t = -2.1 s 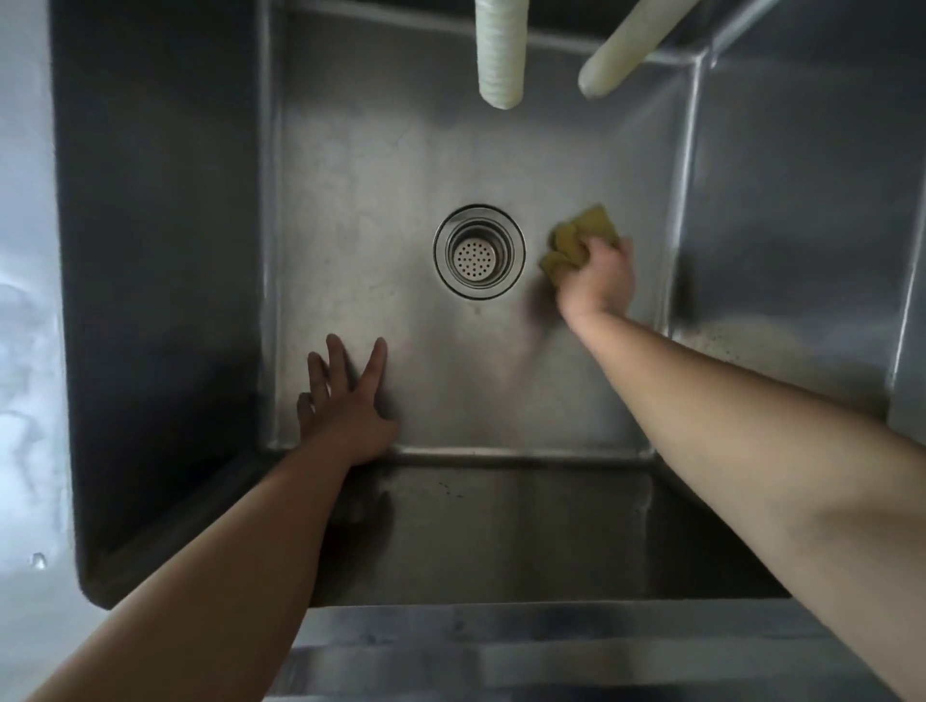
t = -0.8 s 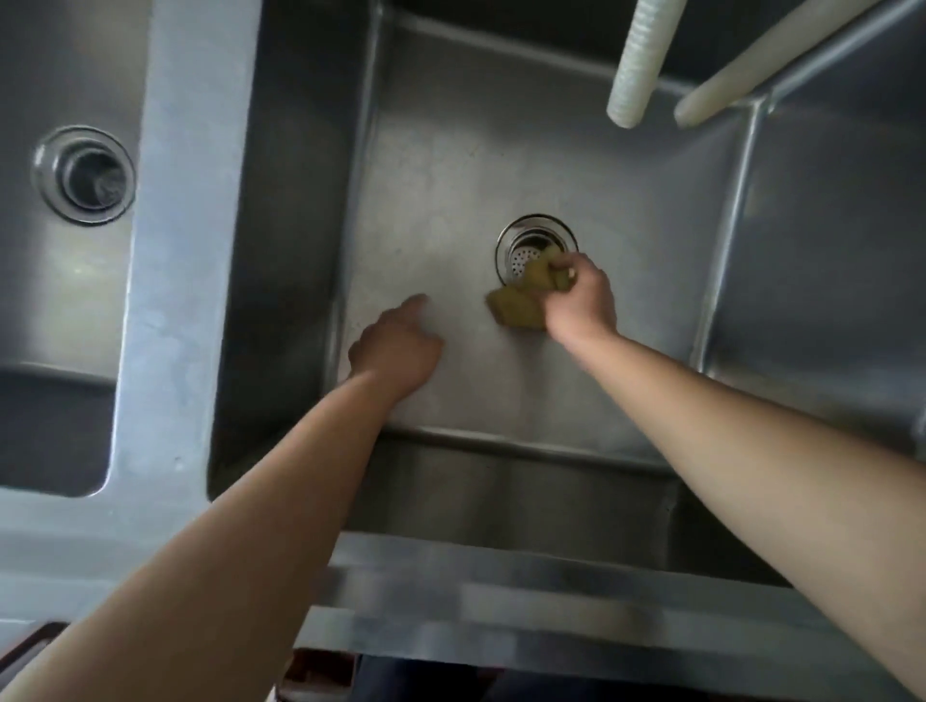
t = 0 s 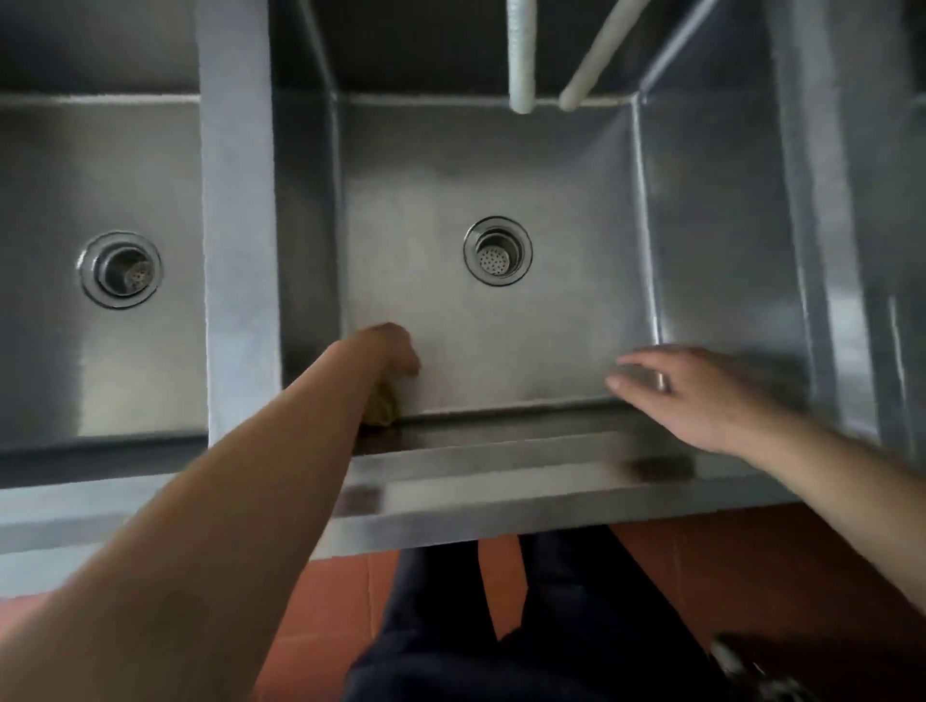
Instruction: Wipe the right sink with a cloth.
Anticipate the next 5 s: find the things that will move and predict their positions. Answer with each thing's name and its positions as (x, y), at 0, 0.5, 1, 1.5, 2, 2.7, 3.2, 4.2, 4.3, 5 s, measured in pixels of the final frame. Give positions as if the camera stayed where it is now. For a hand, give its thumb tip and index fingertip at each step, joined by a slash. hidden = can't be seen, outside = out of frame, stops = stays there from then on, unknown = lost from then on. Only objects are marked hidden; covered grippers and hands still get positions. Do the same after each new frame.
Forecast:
yellow cloth: (379, 405) (393, 406) (547, 365) (535, 256) (589, 247) (688, 308) (632, 286) (587, 305) (592, 318) (630, 244)
left hand: (418, 369)/(405, 359) (399, 410)/(398, 401) (527, 383)/(549, 367) (511, 272)/(532, 253) (566, 271)/(583, 242) (670, 318)/(678, 290) (618, 301)/(635, 254) (572, 307)/(607, 283) (566, 304)/(605, 273) (582, 259)/(608, 249)
right hand: (604, 379)/(612, 364) (674, 399)/(674, 372) (681, 396)/(673, 366) (674, 406)/(680, 415) (676, 409)/(676, 414) (710, 372)/(724, 310) (664, 283)/(661, 274) (580, 336)/(574, 302) (587, 324)/(594, 311) (641, 289)/(644, 277)

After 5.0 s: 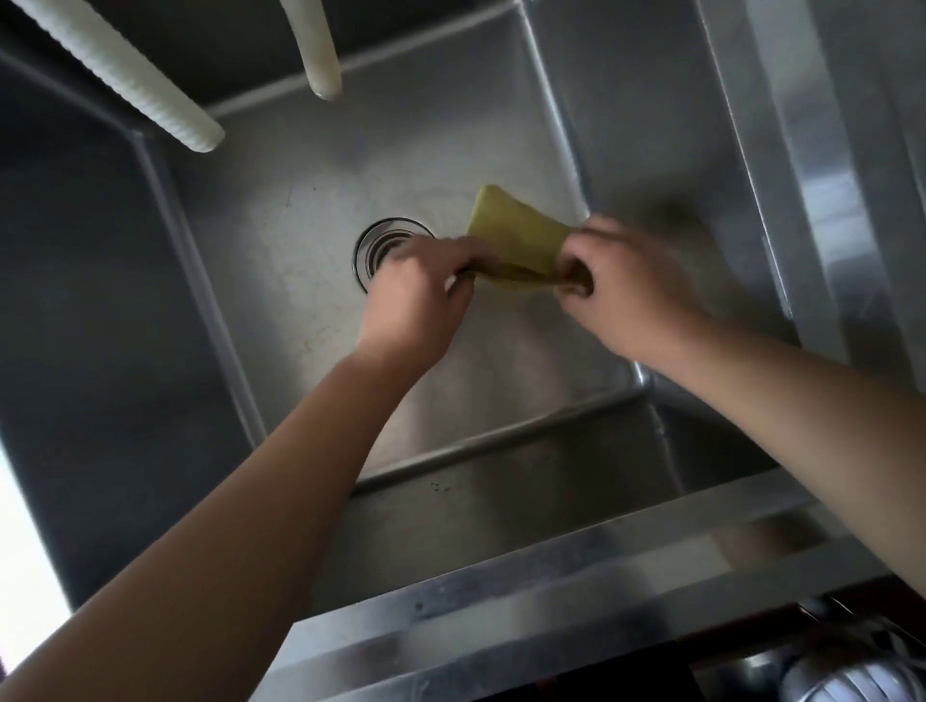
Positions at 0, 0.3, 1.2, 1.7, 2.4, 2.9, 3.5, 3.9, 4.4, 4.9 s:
yellow cloth: (518, 243) (497, 319) (491, 326) (510, 348) (448, 120) (476, 23) (524, 140) (560, 263) (580, 344) (506, 354)
left hand: (461, 279)/(493, 254) (454, 395)/(468, 383) (439, 304)/(452, 289) (479, 341)/(487, 311) (446, 153)/(453, 130) (518, 69)/(481, 12) (559, 200)/(558, 141) (558, 327)/(587, 274) (595, 380)/(594, 360) (482, 365)/(518, 338)
right hand: (562, 289)/(561, 273) (543, 362)/(539, 346) (536, 301)/(519, 291) (523, 310)/(512, 285) outside outside outside outside (612, 396)/(601, 393) (561, 276)/(566, 269)

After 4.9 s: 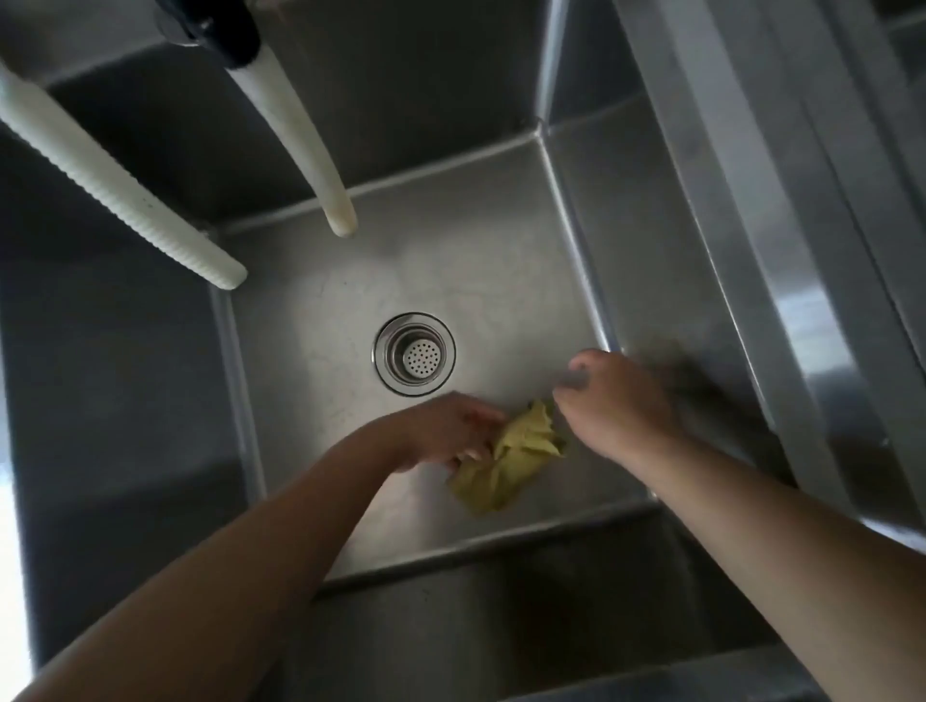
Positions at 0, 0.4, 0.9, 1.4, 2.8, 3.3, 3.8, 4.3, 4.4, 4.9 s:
yellow cloth: (508, 457) (438, 171) (463, 176) (510, 368) (542, 537) (395, 190) (350, 325) (445, 515) (454, 537) (496, 589)
left hand: (482, 467)/(521, 440) (467, 210)/(461, 173) (500, 210)/(495, 174) (525, 430)/(546, 372) (351, 460)/(319, 415) (360, 454)/(323, 406) (347, 456)/(323, 399) (317, 465)/(306, 395) (314, 468)/(307, 398) (308, 559)/(311, 509)
right hand: (562, 388)/(570, 379) (549, 394)/(561, 343) (559, 396)/(564, 343) (586, 427)/(574, 388) (537, 520)/(509, 529) (409, 207)/(416, 168) (353, 347)/(327, 330) (459, 554)/(432, 536) (458, 561)/(453, 546) (513, 603)/(480, 590)

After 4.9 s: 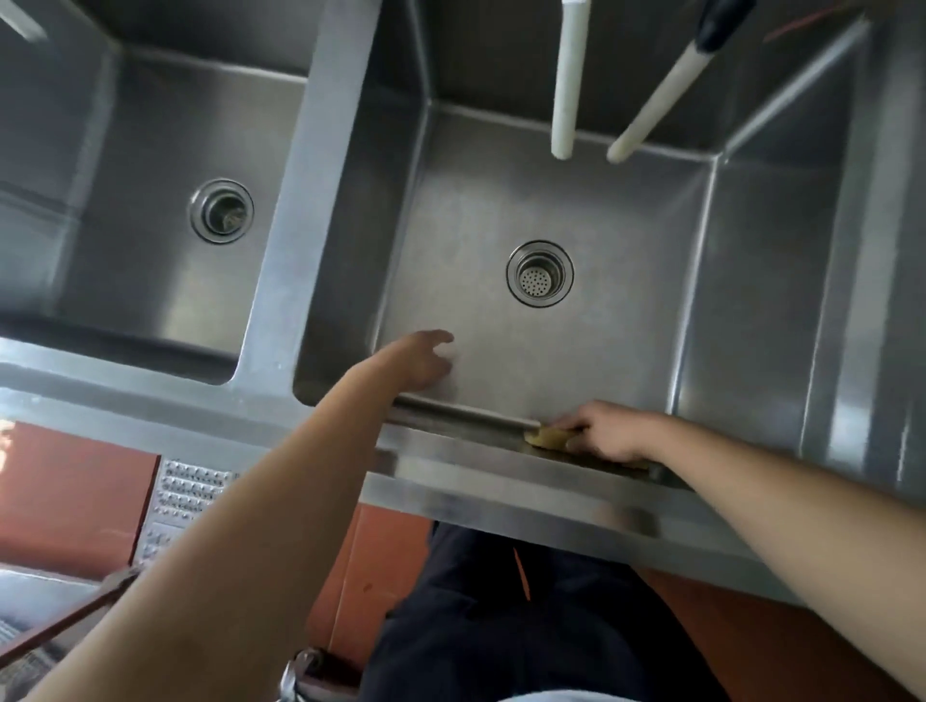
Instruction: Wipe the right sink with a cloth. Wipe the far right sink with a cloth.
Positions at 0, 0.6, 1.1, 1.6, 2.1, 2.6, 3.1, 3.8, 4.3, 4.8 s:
yellow cloth: (557, 439) (818, 455) outside outside outside outside outside (922, 228) (849, 227) (819, 385)
left hand: (447, 362)/(449, 335) (741, 459)/(751, 395) outside outside outside outside outside outside stops
right hand: (568, 449)/(543, 437) (842, 455)/(849, 433) outside outside outside outside outside outside/(913, 210) (804, 265)/(803, 221) (829, 437)/(789, 410)

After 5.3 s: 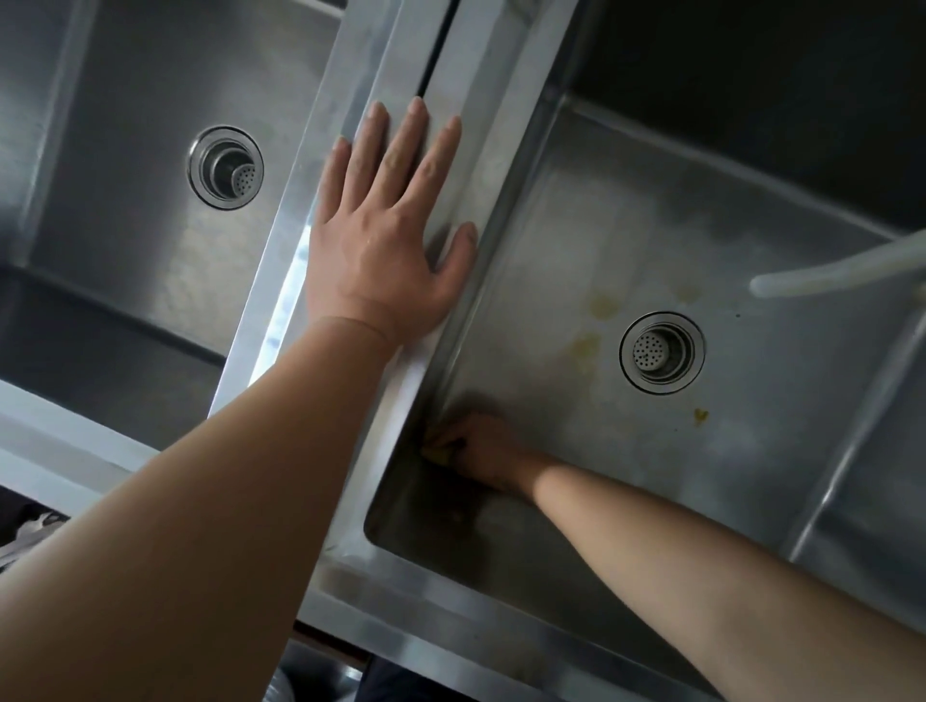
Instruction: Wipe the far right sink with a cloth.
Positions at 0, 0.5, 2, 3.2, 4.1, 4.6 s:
yellow cloth: (438, 452) (676, 153) (566, 525) (518, 494) (832, 247) (686, 265)
left hand: (464, 220)/(445, 114) (464, 219)/(444, 115) (463, 226)/(447, 123) (501, 530)/(550, 463) (555, 399)/(537, 340) (557, 403)/(537, 342)
right hand: (459, 455)/(435, 443) (686, 196)/(674, 157) (571, 526)/(543, 502) (506, 503)/(526, 512) (771, 254)/(816, 224) (685, 300)/(672, 268)

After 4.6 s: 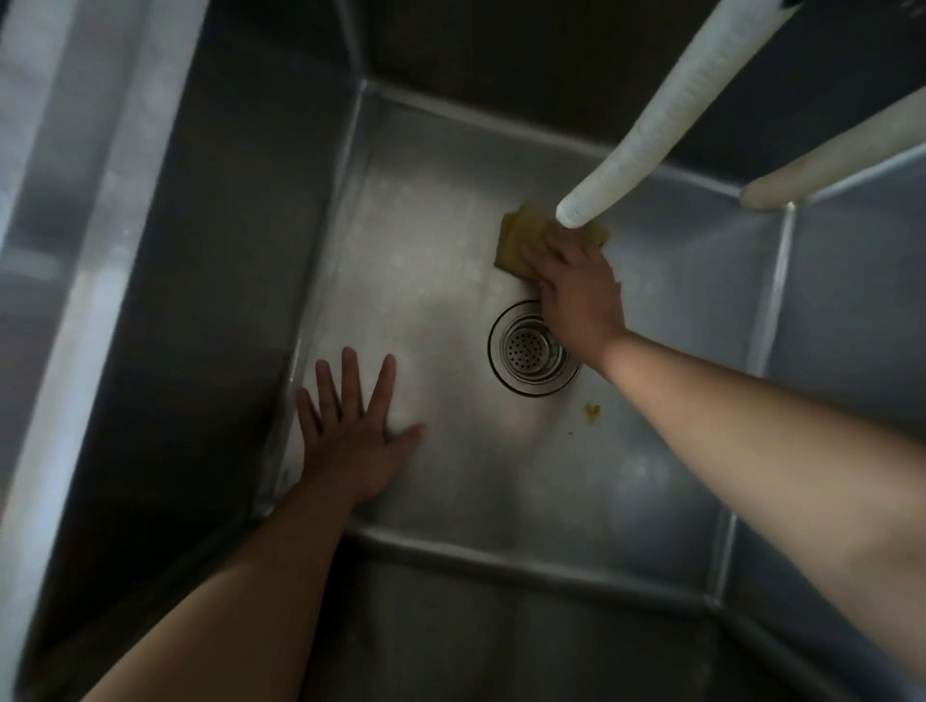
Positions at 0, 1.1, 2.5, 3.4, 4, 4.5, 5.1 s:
yellow cloth: (538, 243) (607, 323) (611, 534) (852, 460) (597, 195) (604, 195) (739, 267)
left hand: (427, 426)/(390, 357) (432, 425)/(391, 358) (629, 499)/(663, 432) (836, 435)/(865, 419) (624, 233)/(583, 179) (673, 204)/(628, 167) (780, 318)/(775, 271)
right hand: (546, 281)/(527, 251) (616, 366)/(600, 338) (642, 499)/(634, 456) (918, 404)/(907, 350) outside outside outside

